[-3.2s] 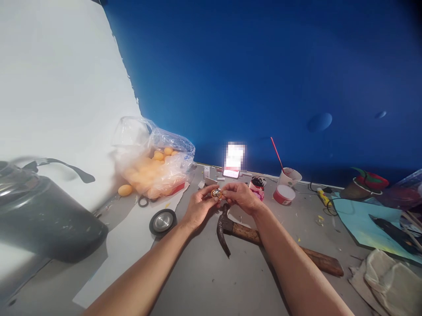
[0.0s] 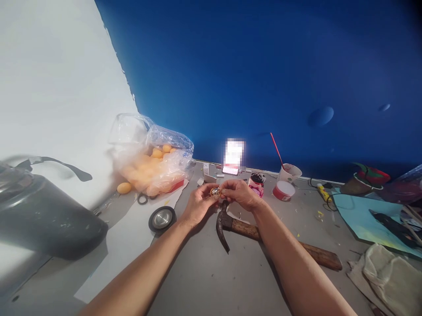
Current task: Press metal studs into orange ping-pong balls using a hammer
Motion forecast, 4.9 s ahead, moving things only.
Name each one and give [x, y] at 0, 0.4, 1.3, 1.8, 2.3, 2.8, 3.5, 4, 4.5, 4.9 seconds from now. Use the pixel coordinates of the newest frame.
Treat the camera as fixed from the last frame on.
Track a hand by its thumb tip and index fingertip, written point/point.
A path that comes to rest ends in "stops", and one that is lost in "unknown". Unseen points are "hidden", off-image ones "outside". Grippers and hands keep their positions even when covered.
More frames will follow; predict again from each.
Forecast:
left hand: [223, 195]/[220, 189] [223, 196]/[219, 189] [224, 197]/[221, 190] [223, 196]/[220, 188] [222, 195]/[220, 187] [220, 192]/[222, 188] [213, 186]/[216, 183] [208, 182]/[216, 186] [218, 192]/[218, 185] [219, 193]/[219, 186]
right hand: [219, 194]/[220, 194] [219, 194]/[221, 194] [220, 196]/[220, 195] [220, 192]/[221, 191] [220, 191]/[221, 191] [218, 191]/[220, 192] [213, 199]/[210, 187] [213, 198]/[209, 187] [214, 195]/[212, 189] [216, 196]/[214, 189]

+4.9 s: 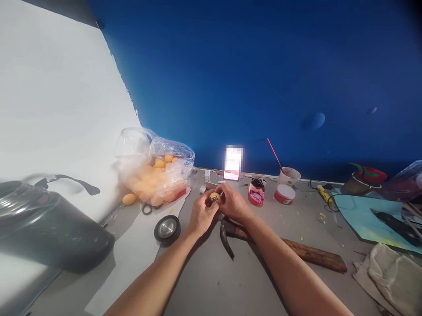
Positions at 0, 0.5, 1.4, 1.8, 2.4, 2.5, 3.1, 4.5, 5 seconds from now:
orange ping-pong ball with metal studs: [214, 197] [214, 193] [212, 194] [213, 193] [214, 197] [215, 196] [221, 205] [222, 202] [219, 199]
claw hammer with wooden handle: [249, 235] [249, 235] [249, 235] [249, 235] [251, 245] [253, 243] [258, 232] [259, 231] [264, 228]
left hand: [220, 200]/[221, 193] [211, 190]/[216, 192] [211, 192]/[211, 187] [214, 195]/[212, 186] [216, 203]/[217, 193] [218, 204]/[218, 192] [223, 214]/[227, 202] [223, 213]/[228, 202] [222, 208]/[224, 195]
right hand: [218, 202]/[216, 196] [212, 203]/[209, 189] [218, 193]/[218, 192] [226, 194]/[226, 199] [238, 237]/[237, 232] [239, 233]/[238, 230] [246, 215]/[245, 212] [247, 217]/[241, 211] [245, 218]/[245, 216]

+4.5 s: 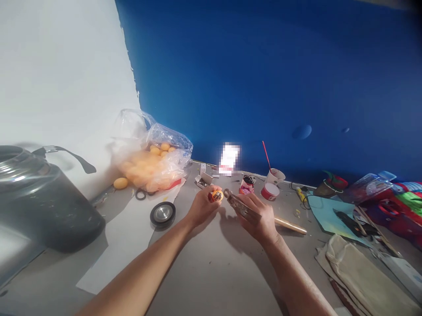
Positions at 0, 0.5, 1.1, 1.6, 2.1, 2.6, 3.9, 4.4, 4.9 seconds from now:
claw hammer with wooden handle: [257, 215] [257, 216] [255, 221] [251, 227] [262, 222] stops
left hand: [217, 203]/[223, 194] [217, 199]/[219, 187] [214, 198]/[218, 187] [218, 198]/[219, 188] [220, 198]/[220, 188] [223, 192]/[224, 191] [226, 200]/[222, 186] stops
right hand: [240, 208]/[235, 202] [236, 210]/[235, 208] [232, 217]/[230, 211] [230, 220]/[229, 215] [233, 207]/[231, 204] [219, 201]/[220, 193] [226, 202]/[220, 190] [224, 202]/[221, 185] [225, 199]/[220, 186]

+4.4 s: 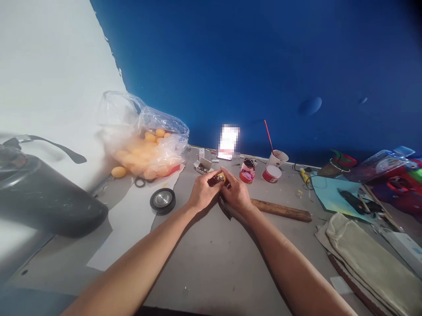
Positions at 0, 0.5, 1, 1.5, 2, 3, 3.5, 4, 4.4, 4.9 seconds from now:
right hand: [224, 186]/[219, 169] [224, 183]/[219, 170] [226, 180]/[217, 174] [226, 179]/[217, 176] [228, 175]/[222, 173] [227, 183]/[219, 172] [228, 182]/[219, 172] [225, 184]/[218, 172] [222, 188]/[216, 175] [220, 190]/[214, 177]

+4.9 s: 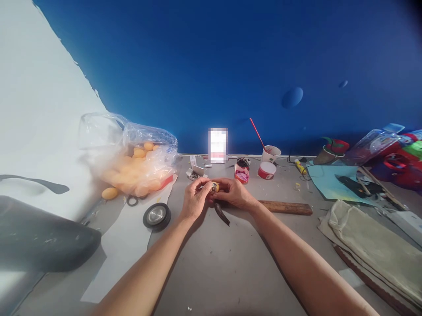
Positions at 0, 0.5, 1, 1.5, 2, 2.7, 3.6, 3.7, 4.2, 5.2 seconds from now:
left hand: [213, 182]/[212, 184] [219, 186]/[215, 181] [216, 184]/[216, 179] [199, 182]/[201, 175] [199, 181]/[203, 183] [199, 182]/[203, 182] [198, 186]/[203, 189] [198, 186]/[203, 189] [199, 182]/[202, 184] [197, 182]/[201, 183]

